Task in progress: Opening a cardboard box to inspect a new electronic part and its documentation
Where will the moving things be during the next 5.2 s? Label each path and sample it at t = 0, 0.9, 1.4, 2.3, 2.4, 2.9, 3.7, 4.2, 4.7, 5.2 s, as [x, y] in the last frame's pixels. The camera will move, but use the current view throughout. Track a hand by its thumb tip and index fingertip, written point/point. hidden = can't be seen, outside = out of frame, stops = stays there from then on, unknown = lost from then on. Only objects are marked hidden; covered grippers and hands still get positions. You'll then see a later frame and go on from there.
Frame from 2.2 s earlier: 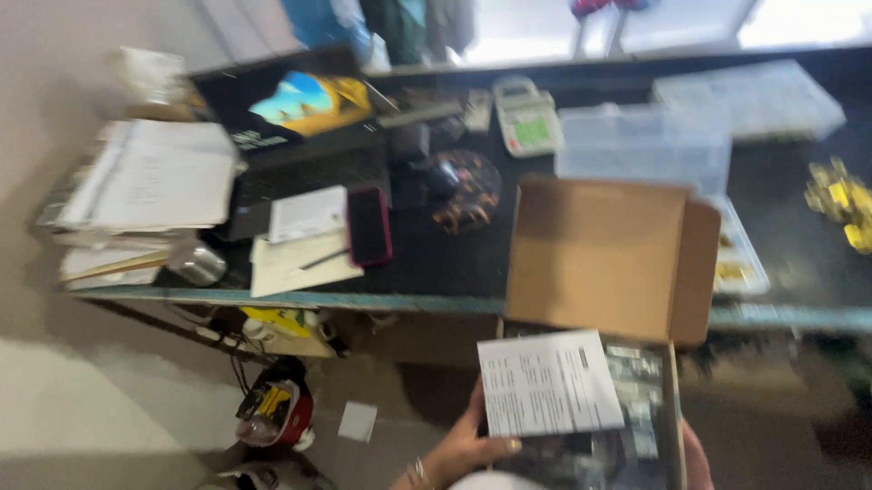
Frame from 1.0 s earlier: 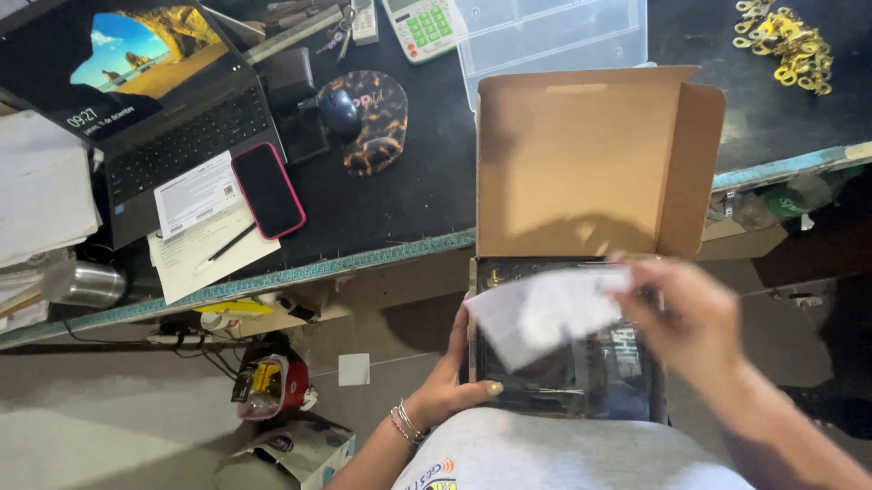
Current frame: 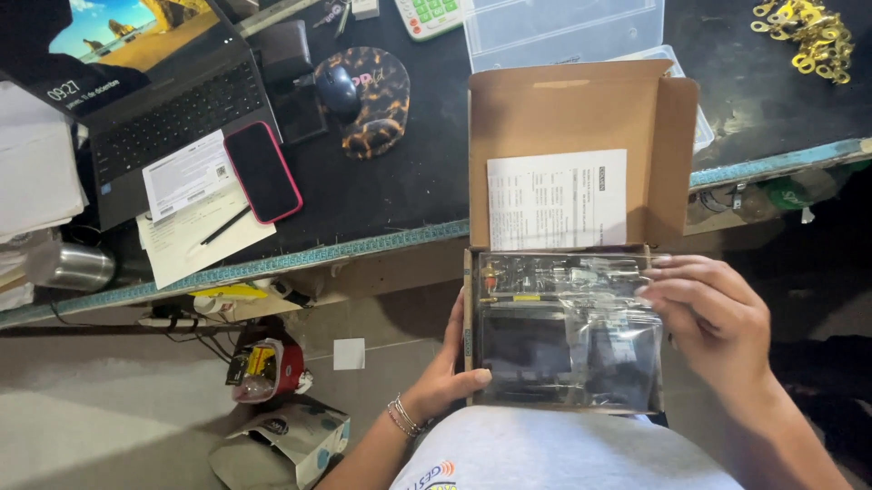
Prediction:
open brown cardboard box: [570, 245] [552, 241] [551, 238] [555, 242] [559, 242] [563, 236] [653, 235] [649, 259] [657, 270] [651, 269]
white printed instruction leaflet: [557, 200] [557, 200] [557, 200] [538, 240] [585, 223] [845, 431] [781, 469] [740, 470] [738, 479] [742, 481]
clear plastic tray cover: [565, 329] [583, 361] [657, 288] [510, 216] [559, 190] [816, 460] [779, 489] outside outside outside
clear bag of cables and parts: [617, 351] [617, 351] [617, 351] [617, 351] [617, 351] [617, 351] [617, 351] [617, 351] [617, 351] [689, 361]
left hand: [486, 373]/[463, 292] [481, 368]/[459, 300] [484, 371]/[458, 295] [491, 374]/[462, 295] [489, 376]/[462, 294] [495, 367]/[465, 290] [544, 362]/[523, 276] [549, 376]/[526, 285] [635, 314]/[636, 283] [644, 377]/[650, 373]
right hand: [649, 293]/[644, 294] [639, 404]/[611, 385] [706, 266]/[703, 238] [572, 254]/[595, 249] [628, 248]/[663, 231] outside/[854, 369] [732, 408]/[668, 379] [685, 389]/[653, 388] [671, 414]/[641, 385] [664, 413]/[661, 413]

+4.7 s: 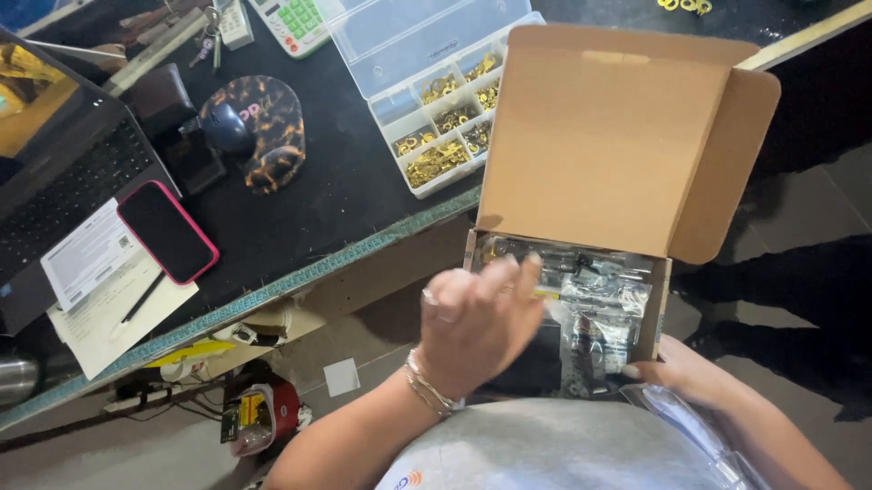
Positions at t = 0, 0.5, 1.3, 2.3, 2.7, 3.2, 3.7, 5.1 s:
open brown cardboard box: [586, 231] [580, 232] [574, 237] [580, 232] [580, 231] [591, 229] [595, 223] [611, 200]
white printed instruction leaflet: [681, 425] [683, 429] [694, 449] [686, 435] [683, 435] [685, 433] [679, 422] [720, 415]
clear plastic tray cover: [708, 442] [710, 447] [719, 464] [712, 456] [709, 456] [717, 457] [706, 442] [732, 429]
clear bag of cables and parts: [599, 338] [601, 331] [614, 397] [490, 243] [591, 314] [615, 313] stops
black rectangular electronic device: [537, 361] [537, 361] [537, 361] [537, 361] [537, 361] [524, 336] [491, 280] [545, 328]
left hand: [546, 292]/[536, 264] [569, 352]/[578, 345] [558, 411]/[566, 428] [413, 239]/[412, 230] [555, 256]/[558, 250] [500, 383]/[517, 308] [476, 286]/[489, 261] [521, 302]/[492, 231]
right hand: [626, 369]/[597, 346] [620, 370]/[620, 369] [622, 359]/[599, 355] [618, 368]/[602, 361] [622, 363]/[602, 356] [620, 369]/[594, 351] [626, 368]/[600, 348] [664, 334]/[647, 309]

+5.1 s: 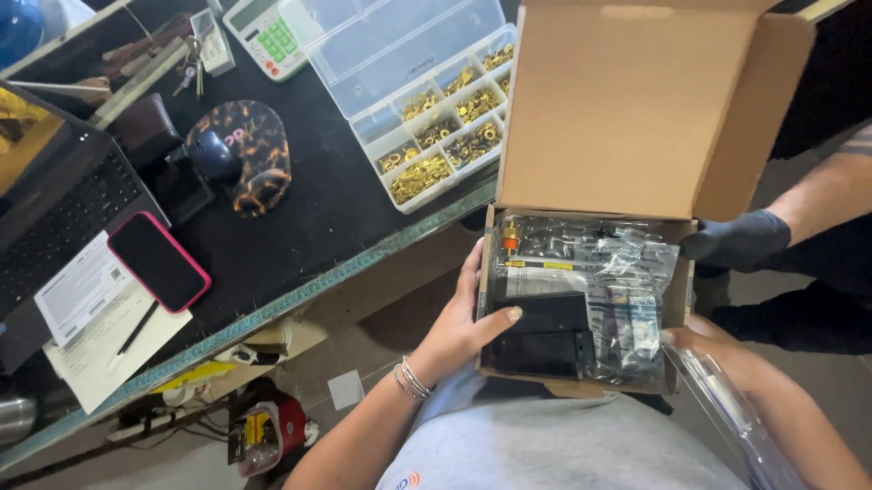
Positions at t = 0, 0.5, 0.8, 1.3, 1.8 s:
open brown cardboard box: [599, 201] [687, 130] [785, 119] [785, 119] hidden
white printed instruction leaflet: [722, 408] [759, 382] [770, 400] [720, 379] [638, 339]
clear plastic tray cover: [736, 422] [816, 375] [825, 410] [776, 399] [662, 346]
left hand: [514, 310]/[483, 239] [610, 265]/[547, 183] [657, 273]/[609, 195] [673, 370]/[667, 264] [612, 304]/[589, 286]
right hand: [662, 331]/[644, 305] [734, 290]/[680, 303] [744, 303]/[712, 337] [692, 290]/[664, 314] [620, 357]/[597, 345]

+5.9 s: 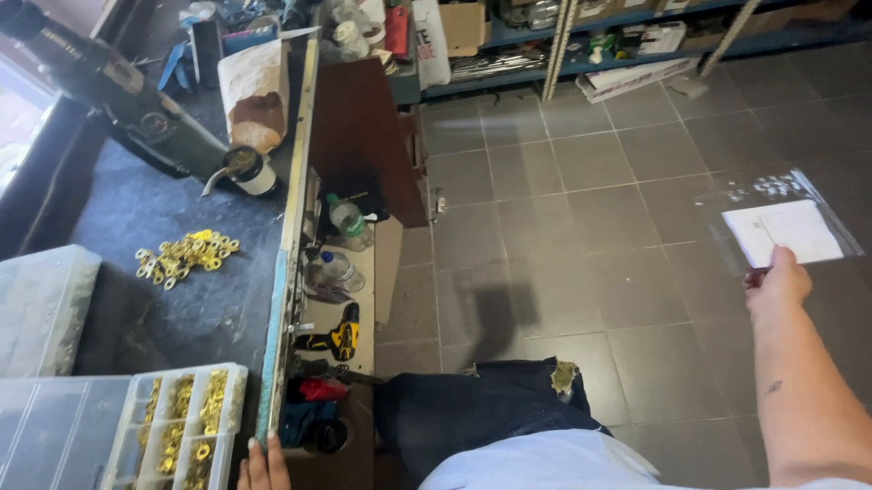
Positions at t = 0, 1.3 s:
white printed instruction leaflet: [782, 234] outside
clear plastic tray cover: [779, 222] outside
left hand: [270, 461]/[271, 433] outside
right hand: [775, 249]/[776, 254] [386, 488]/[368, 484]

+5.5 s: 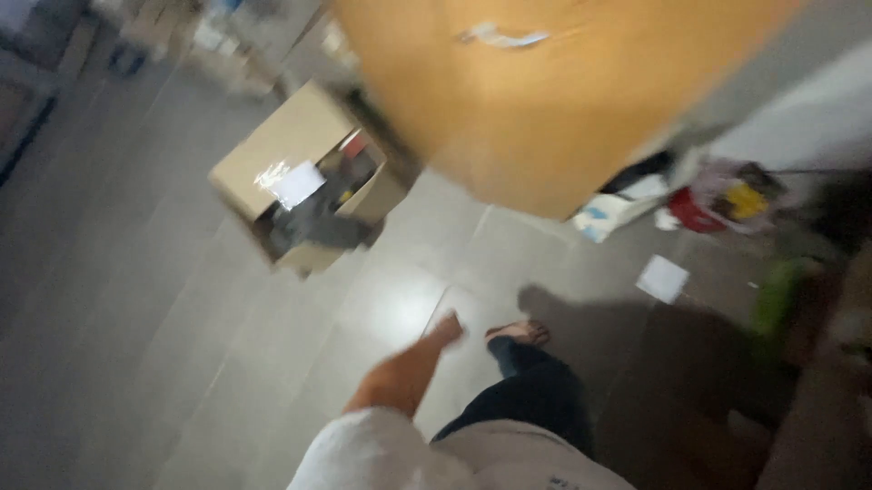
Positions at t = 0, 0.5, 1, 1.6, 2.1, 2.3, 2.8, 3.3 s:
left hand: [468, 329]/[459, 319] [691, 482]/[722, 475] outside outside outside outside outside outside

